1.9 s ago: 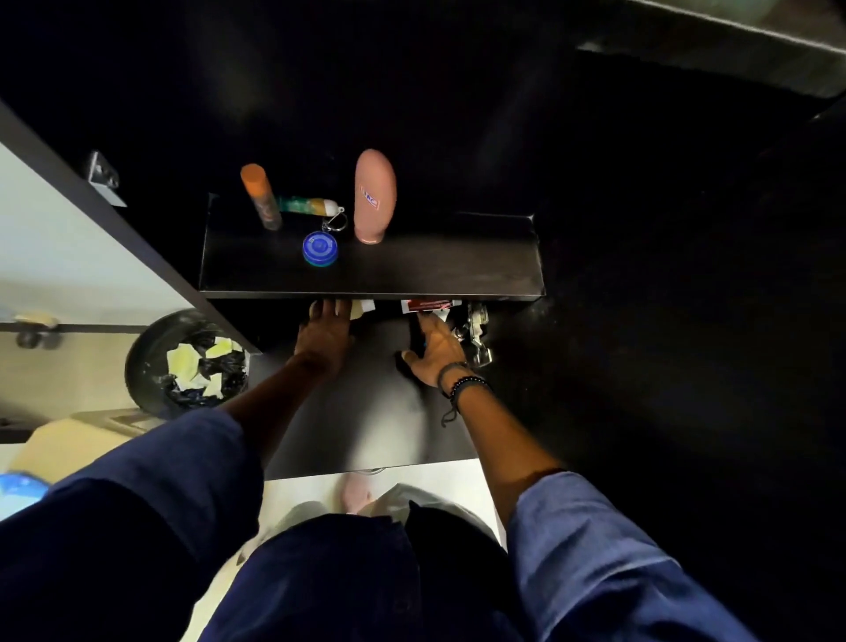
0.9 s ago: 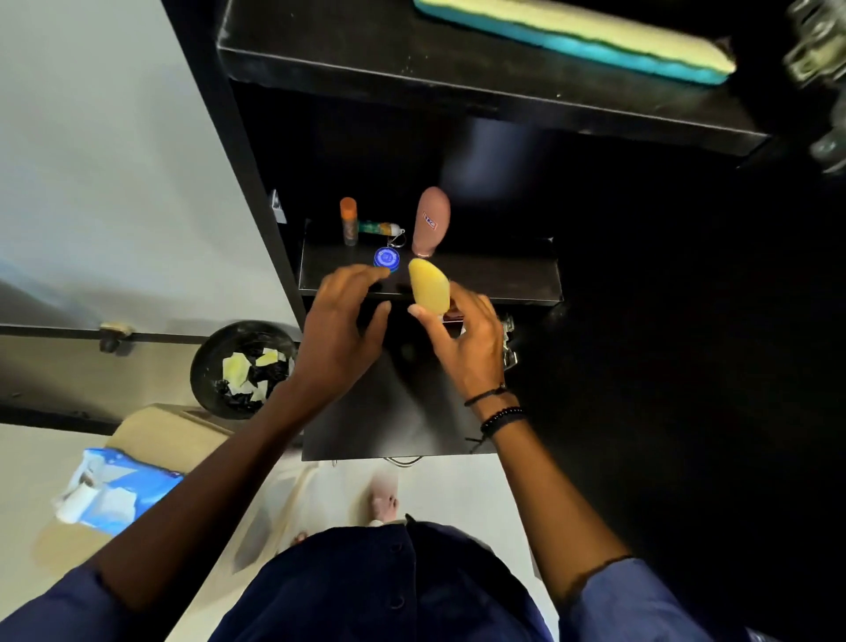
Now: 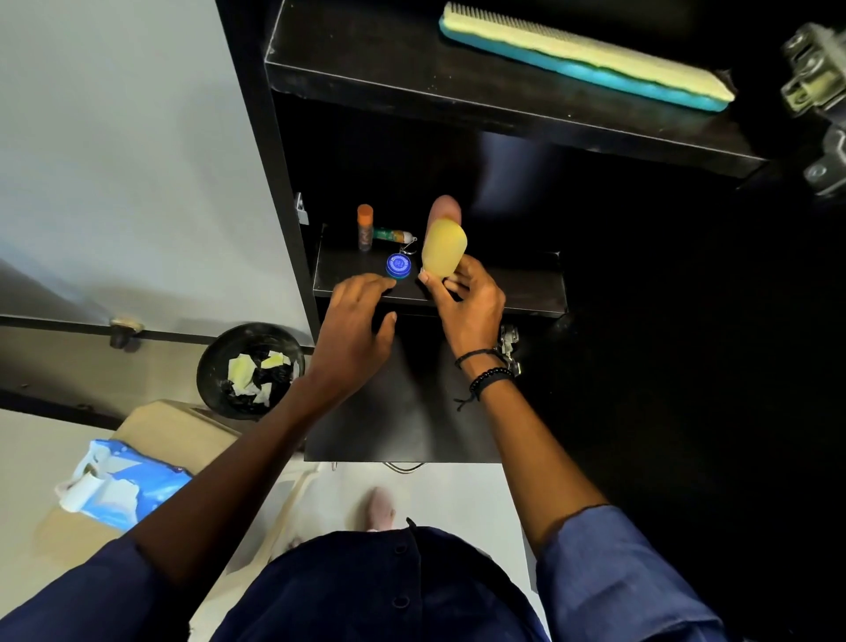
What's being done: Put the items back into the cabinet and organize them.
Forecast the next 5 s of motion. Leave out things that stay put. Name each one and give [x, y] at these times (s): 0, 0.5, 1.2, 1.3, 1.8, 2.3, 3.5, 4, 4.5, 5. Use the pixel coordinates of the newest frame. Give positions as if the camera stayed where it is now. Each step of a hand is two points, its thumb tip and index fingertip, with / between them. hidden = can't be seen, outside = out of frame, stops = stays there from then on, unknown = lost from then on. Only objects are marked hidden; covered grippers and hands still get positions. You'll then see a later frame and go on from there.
red tube with white cap: [468, 324] [468, 324] [466, 325] [458, 339] [440, 362] [426, 359] [439, 3] outside outside outside
white tube with teal cap: [474, 339] [474, 339] [469, 345] [450, 381] [443, 414] [445, 388] [493, 45] [419, 31] [399, 36] [399, 36]
left hand: [388, 316]/[389, 283] [419, 354]/[425, 343] [448, 350]/[463, 331] [442, 358]/[453, 341] [418, 364]/[422, 362] [407, 367]/[401, 375] [355, 25]/outside [348, 58]/outside [400, 189]/[424, 127] [426, 379]/[447, 340]
right hand: [422, 276]/[448, 257] [477, 351]/[476, 352] [459, 373]/[462, 361] [454, 376]/[459, 372] [432, 414]/[457, 397] [433, 386]/[453, 374] [487, 42]/[562, 10] [398, 25]/outside [494, 217]/[490, 179] [472, 385]/[490, 363]

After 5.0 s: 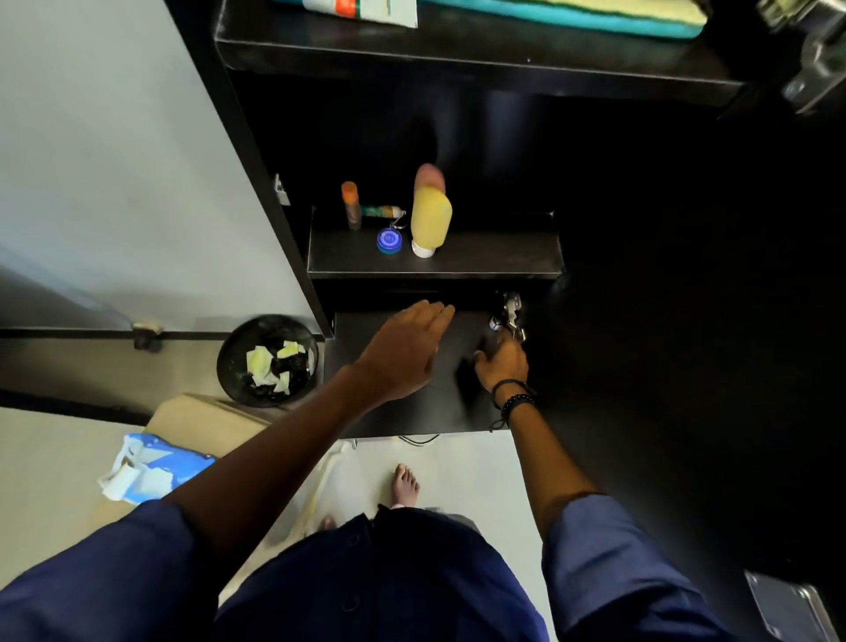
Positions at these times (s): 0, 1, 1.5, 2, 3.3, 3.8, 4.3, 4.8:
small nail polish bottle with black cap: [496, 322] [501, 318] [456, 339] [410, 323] outside stops
black mirrored cabinet door: [727, 344] [727, 344] [727, 344] [727, 344] [727, 344] [727, 344] [727, 344] outside
left hand: [427, 350]/[445, 310] [431, 359]/[444, 327] [420, 370]/[428, 336] [415, 347]/[411, 322] [392, 203]/[362, 108] [364, 240]/[332, 136] [437, 414]/[428, 316] outside/[604, 596]
right hand: [477, 355]/[494, 332] [485, 348]/[481, 317] [469, 340]/[460, 333] [422, 308]/[415, 302] outside outside [499, 377]/[602, 338] [675, 624]/[733, 636]

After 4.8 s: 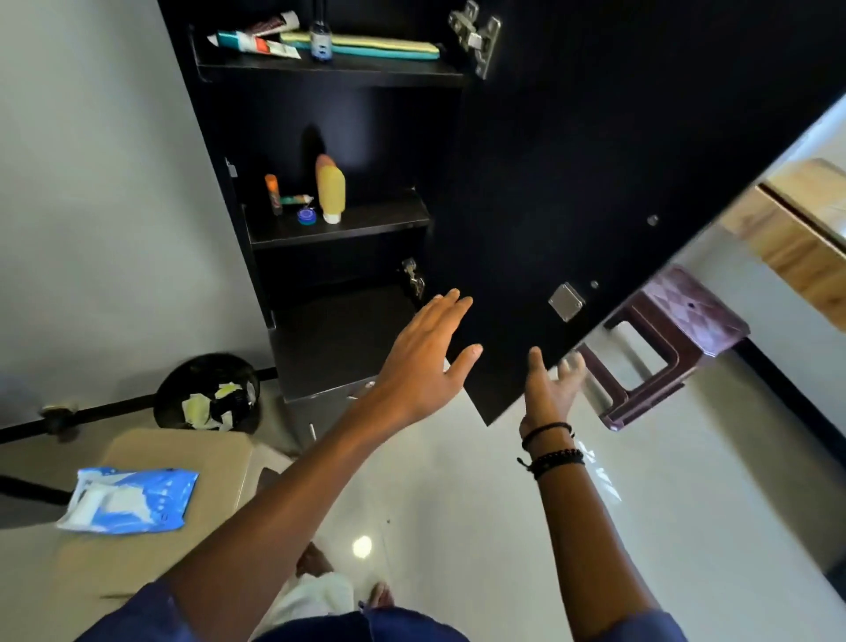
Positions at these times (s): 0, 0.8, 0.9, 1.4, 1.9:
black mirrored cabinet door: [601, 165] [540, 117] [478, 102] [384, 40] outside
left hand: [477, 343]/[468, 296] [401, 326]/[394, 302] [366, 308]/[361, 294] [246, 227]/[245, 234] [224, 197]/[213, 231]
right hand: [532, 350]/[568, 358] [397, 365]/[405, 373] [358, 357]/[363, 363] [261, 286]/[270, 309] [245, 269]/[253, 289]

